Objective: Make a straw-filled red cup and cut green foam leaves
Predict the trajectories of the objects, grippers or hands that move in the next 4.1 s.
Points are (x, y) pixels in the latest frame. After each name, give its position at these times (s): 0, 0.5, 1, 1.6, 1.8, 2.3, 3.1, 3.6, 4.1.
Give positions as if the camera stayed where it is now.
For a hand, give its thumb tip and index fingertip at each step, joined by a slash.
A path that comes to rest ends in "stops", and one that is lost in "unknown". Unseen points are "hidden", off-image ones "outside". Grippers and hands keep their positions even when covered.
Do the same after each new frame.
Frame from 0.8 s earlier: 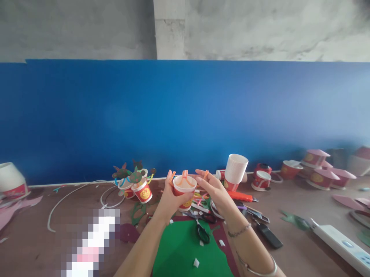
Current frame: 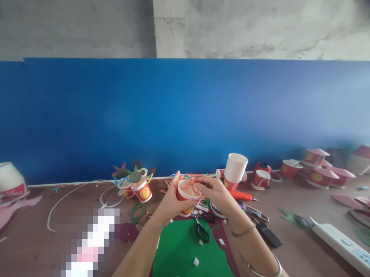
red paper cup with orange straws: (188, 197) (193, 202) (194, 207) (195, 212) (186, 209) (184, 211) (190, 208) (188, 210) (184, 213)
left hand: (197, 202)/(178, 173) (183, 181)/(186, 179) (188, 187)/(193, 188) (186, 191)/(188, 195) (183, 188)/(185, 190) (182, 187)/(183, 190) (186, 186)/(187, 187) (184, 186)/(185, 189) (184, 184)/(182, 189)
right hand: (195, 183)/(190, 183) (198, 181)/(195, 186) (192, 184)/(191, 190) (190, 188)/(192, 194) (189, 188)/(189, 192) (187, 188)/(187, 190) (191, 187)/(192, 191) (189, 187)/(190, 191) (187, 187)/(189, 194)

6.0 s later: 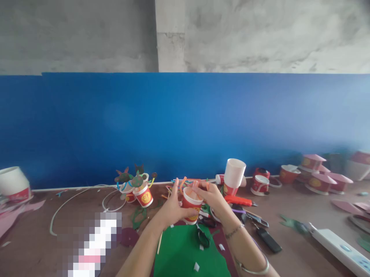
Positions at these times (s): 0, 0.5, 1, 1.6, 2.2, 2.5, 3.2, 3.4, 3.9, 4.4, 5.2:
red paper cup with orange straws: (191, 204) (177, 219) (176, 221) (177, 220) (178, 221) (178, 218) (176, 222) (175, 221) (162, 212) (164, 218) (164, 218)
small gray tape roll: hidden hidden (176, 200) (176, 200) (176, 200) (176, 200) (176, 200) (175, 199) (179, 190) (190, 208) (190, 211)
left hand: (195, 210)/(177, 177) (179, 212)/(161, 198) (176, 217)/(158, 202) (177, 222)/(178, 209) (175, 224)/(183, 222) (177, 223)/(184, 215) (170, 217)/(175, 210) (174, 221)/(181, 213) (168, 223)/(178, 212) (194, 240)/(204, 233) (193, 230)/(187, 242)
right hand: (191, 185)/(189, 189) (205, 176)/(202, 177) (202, 195)/(200, 200) (190, 201)/(188, 202) (195, 199)/(189, 196) (190, 201)/(183, 195) (185, 204)/(176, 198) (179, 206)/(173, 202) (183, 190)/(179, 191) (191, 212)/(187, 211) (194, 193)/(186, 188)

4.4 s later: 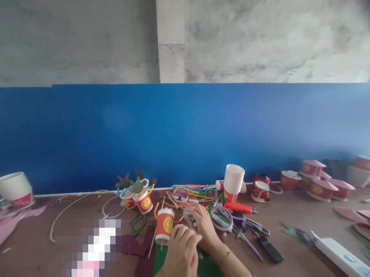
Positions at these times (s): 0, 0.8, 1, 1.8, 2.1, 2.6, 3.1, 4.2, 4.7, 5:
thin translucent tape ring: (180, 195) (180, 195) (181, 194) (189, 208) (189, 210) (194, 206) (193, 212) (197, 207) (195, 211) (197, 212)
green foam sheet: (205, 266) (205, 266) (205, 266) (205, 266) (205, 266) (205, 266) (205, 266) (195, 270) (191, 270) (191, 270)
left hand: (194, 248)/(204, 241) (193, 238)/(187, 251) (194, 236)/(186, 249) (184, 223)/(180, 205) (184, 224)/(182, 206) (189, 228)/(194, 219) (192, 241)/(201, 236) (204, 260)/(198, 231) (184, 250)/(192, 231) (194, 259)/(200, 244)
right hand: (191, 219)/(188, 218) (195, 199)/(187, 195) (190, 199)/(184, 198) (189, 223)/(187, 226) (190, 224)/(188, 228) (191, 221)/(190, 228) (193, 222)/(189, 210) (199, 216)/(195, 211) (192, 215)/(193, 213) (196, 218)/(194, 203)

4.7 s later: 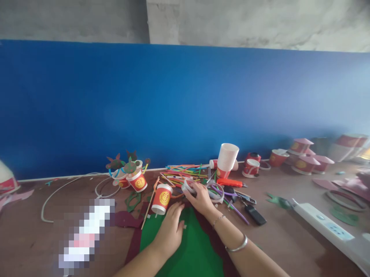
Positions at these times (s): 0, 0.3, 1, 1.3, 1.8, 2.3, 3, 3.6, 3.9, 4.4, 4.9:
small gray tape roll: hidden hidden (189, 189) (189, 186) (191, 183) (194, 180) (191, 212) (189, 213) (188, 214) (189, 219) (188, 217)
left hand: (178, 220)/(186, 204) (187, 227)/(192, 214) (179, 223)/(192, 214) (177, 222)/(191, 212) (187, 226)/(192, 212) (181, 222)/(190, 208) (174, 221)/(182, 198) (181, 223)/(185, 201) (185, 223)/(186, 202) (184, 233)/(184, 203) (182, 227)/(185, 205)
right hand: (186, 190)/(187, 189) (190, 193)/(188, 180) (190, 194)/(186, 181) (190, 190)/(188, 180) (191, 185)/(195, 176) (191, 184)/(196, 175) (194, 219)/(189, 201) (193, 223)/(187, 204) (199, 213)/(192, 203) (204, 207)/(198, 200) (204, 210)/(197, 203)

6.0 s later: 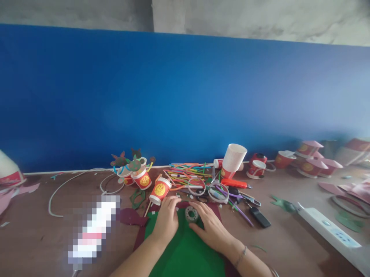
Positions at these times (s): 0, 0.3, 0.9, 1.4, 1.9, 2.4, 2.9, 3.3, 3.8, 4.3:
small gray tape roll: (191, 214) (192, 215) (192, 216) (191, 217) (188, 210) (186, 200) (188, 202) (188, 203) stops
white and red marker: hidden hidden hidden hidden (198, 189) (198, 188) (199, 186) (204, 180) (201, 184) (204, 191)
left hand: (173, 208)/(184, 201) (195, 228)/(195, 207) (191, 223)/(193, 205) (190, 225)/(192, 206) (187, 217)/(191, 200) (191, 200)/(191, 187) (200, 187)/(205, 189) (205, 181)/(209, 183) (180, 160)/(188, 166) (190, 184)/(195, 177)
right hand: (194, 223)/(189, 205) (200, 190)/(195, 192) (199, 185)/(194, 180) (200, 185)/(198, 192) (197, 190)/(197, 197) (199, 193)/(195, 193) (200, 193)/(194, 189) (203, 186)/(197, 188) (200, 185)/(196, 191) (199, 195)/(203, 198)

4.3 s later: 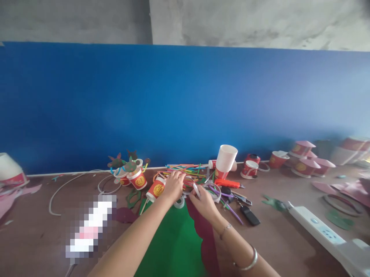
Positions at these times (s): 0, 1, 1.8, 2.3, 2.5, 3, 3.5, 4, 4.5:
small gray tape roll: (179, 202) (190, 200) (165, 233) (164, 234) (162, 234) (160, 235) (160, 235) (161, 237) (166, 225)
white and red marker: (196, 189) (193, 196) (168, 220) (179, 207) (184, 215) (183, 218) (183, 218) (183, 218) (185, 214)
green foam sheet: (175, 239) (176, 230) (185, 218) (175, 224) stops
left hand: (183, 183)/(188, 176) (178, 236)/(182, 221) (156, 214)/(160, 208) (166, 251)/(168, 219) (161, 248)/(167, 218) (160, 250)/(167, 219) (161, 250)/(166, 220) (170, 261)/(168, 217) (174, 245)/(171, 205)
right hand: (191, 194)/(194, 196) (189, 202)/(193, 201) (164, 250)/(164, 223) (177, 205)/(177, 194) (179, 204)/(175, 206) (177, 207)/(174, 208) (176, 208)/(173, 210) (177, 206)/(174, 209) (179, 201)/(176, 204)

